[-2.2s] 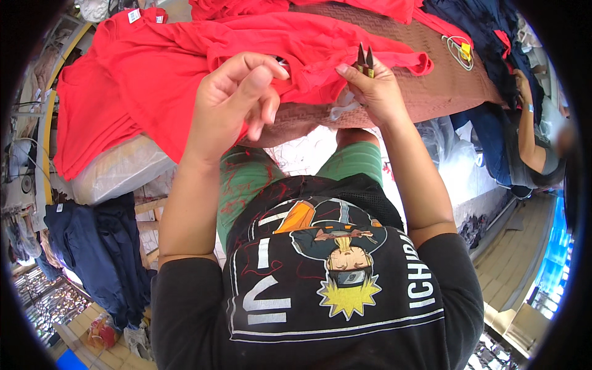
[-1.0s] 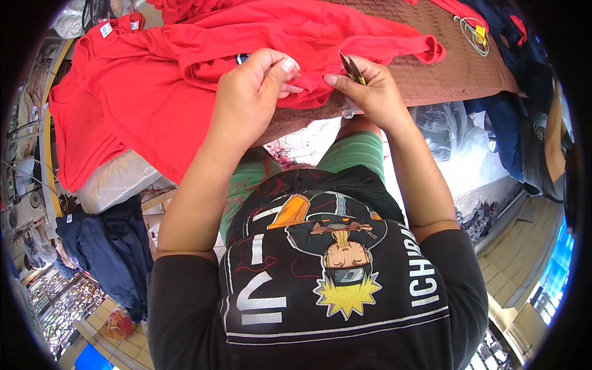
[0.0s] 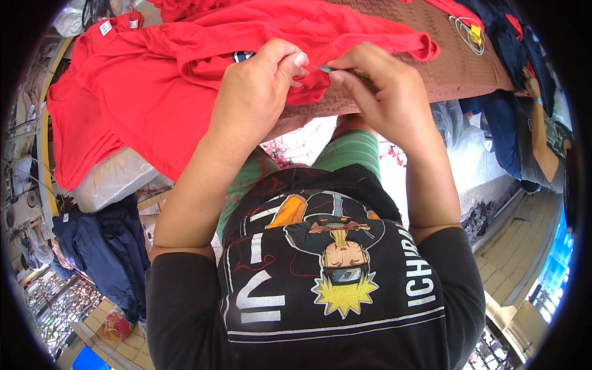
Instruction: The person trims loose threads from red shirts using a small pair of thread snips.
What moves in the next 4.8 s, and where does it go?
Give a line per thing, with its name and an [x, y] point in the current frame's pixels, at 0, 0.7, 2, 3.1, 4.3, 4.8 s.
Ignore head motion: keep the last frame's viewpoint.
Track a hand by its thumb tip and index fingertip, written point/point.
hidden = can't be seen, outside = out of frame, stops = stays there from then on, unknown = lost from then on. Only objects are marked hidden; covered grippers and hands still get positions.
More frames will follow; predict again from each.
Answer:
thread snips: [344, 72] [366, 57] [368, 54] [367, 71] [376, 78] [379, 72]
red shirt with logo: [245, 39] [259, 34] [231, 70] [240, 31] [260, 35] [260, 31]
left hand: [300, 58]/[297, 58] [228, 63]/[242, 60] [215, 180]/[214, 173] [305, 76]/[307, 58] [333, 82]/[322, 64] [331, 70]/[332, 67]
right hand: [335, 81]/[339, 62] [346, 61]/[351, 50] [346, 53]/[349, 44] [347, 74]/[351, 62] [342, 74]/[347, 63] [364, 75]/[369, 59]

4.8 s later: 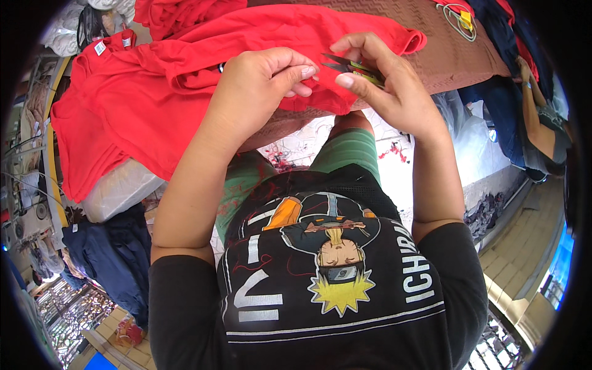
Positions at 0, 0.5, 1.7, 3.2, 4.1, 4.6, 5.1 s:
thread snips: [354, 68] [345, 77] [414, 44] [401, 44] [354, 61] [334, 67] [329, 69]
red shirt with logo: [236, 43] [231, 43] [228, 47] [258, 50] [240, 65] [228, 56] [234, 55]
left hand: [308, 71]/[310, 68] [307, 65]/[309, 63] [311, 47]/[310, 26] [272, 15]/outside [307, 69]/[305, 61] [285, 44]/[286, 45] [286, 97]/[291, 94]
right hand: [338, 72]/[343, 55] [333, 84]/[334, 74] [380, 41]/[385, 24] [374, 50]/[366, 45] [335, 63]/[332, 61] [325, 72]/[327, 62] [327, 72]/[330, 62]

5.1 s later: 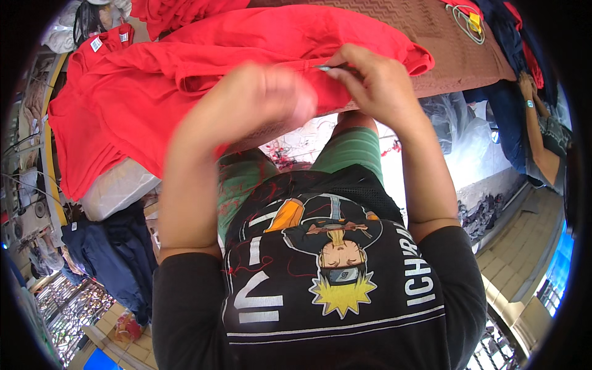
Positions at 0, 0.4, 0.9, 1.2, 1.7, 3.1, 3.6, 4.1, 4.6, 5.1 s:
thread snips: [340, 69] [355, 74] [374, 42] [381, 40] [384, 41] hidden [351, 71] [352, 81] [379, 109] [393, 78]
red shirt with logo: [240, 51] [233, 44] [232, 41] [239, 46] [234, 43] [248, 34] [226, 55] [242, 54] [232, 59] [256, 55]
left hand: [296, 98]/[300, 94] [288, 90]/[279, 47] [294, 44]/[307, 54] [319, 58]/[339, 81] [324, 65]/[331, 42] [263, 77]/[275, 63] [288, 62]/[297, 47] [283, 61]/[299, 44] [295, 82]/[309, 64] [300, 82]/[295, 77]
right hand: [338, 72]/[342, 62] [344, 73]/[350, 55] [351, 39]/[356, 34] [354, 38]/[358, 25] [355, 41]/[361, 24] [456, 39]/[456, 34] [317, 78]/[325, 75] [328, 87]/[328, 86] [357, 123]/[351, 111] [361, 81]/[355, 75]

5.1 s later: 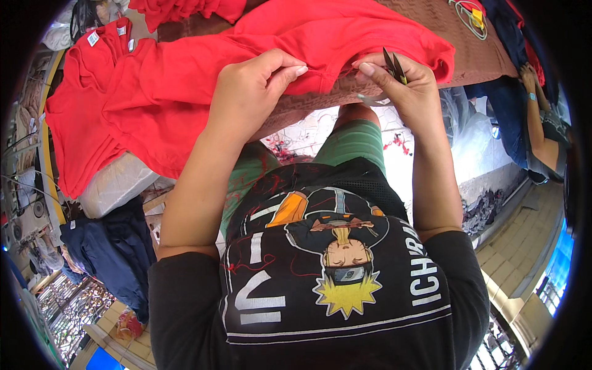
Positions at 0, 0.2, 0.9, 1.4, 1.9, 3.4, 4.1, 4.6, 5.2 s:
thread snips: [396, 68] [390, 66] [367, 48] [382, 62] [380, 49] [369, 61] [345, 64] [396, 47] [342, 75]
red shirt with logo: [254, 46] [240, 44] [255, 42] [253, 43] [237, 45] [229, 46] [220, 48] [293, 45] [248, 47]
left hand: [300, 73]/[295, 68] [318, 67]/[317, 53] [327, 68]/[325, 63] [329, 70]/[326, 66] [319, 58]/[323, 62] [311, 45]/[314, 50] [306, 43]/[303, 46] [274, 97]/[261, 91] [296, 73]/[293, 65]
right hand: [363, 71]/[357, 65] [356, 66]/[353, 60] [342, 47]/[341, 43] [347, 65]/[351, 60] [369, 53]/[363, 35] [336, 76]/[343, 57] [338, 75]/[350, 61] [379, 52]/[389, 39] [344, 82]/[347, 66]

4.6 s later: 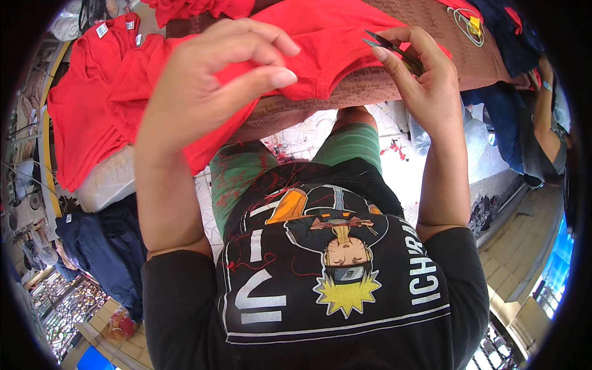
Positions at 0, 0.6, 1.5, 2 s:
thread snips: [394, 49] [343, 75] [330, 101] [309, 65]
red shirt with logo: [301, 42] [255, 46] [221, 48] [220, 51]
left hand: [281, 88]/[268, 83] [299, 72]/[297, 64] [266, 46]/[271, 52] [283, 54]/[277, 64]
right hand: [378, 54]/[388, 42] [345, 81]/[348, 66] [323, 101]/[316, 80] [308, 69]/[306, 56]

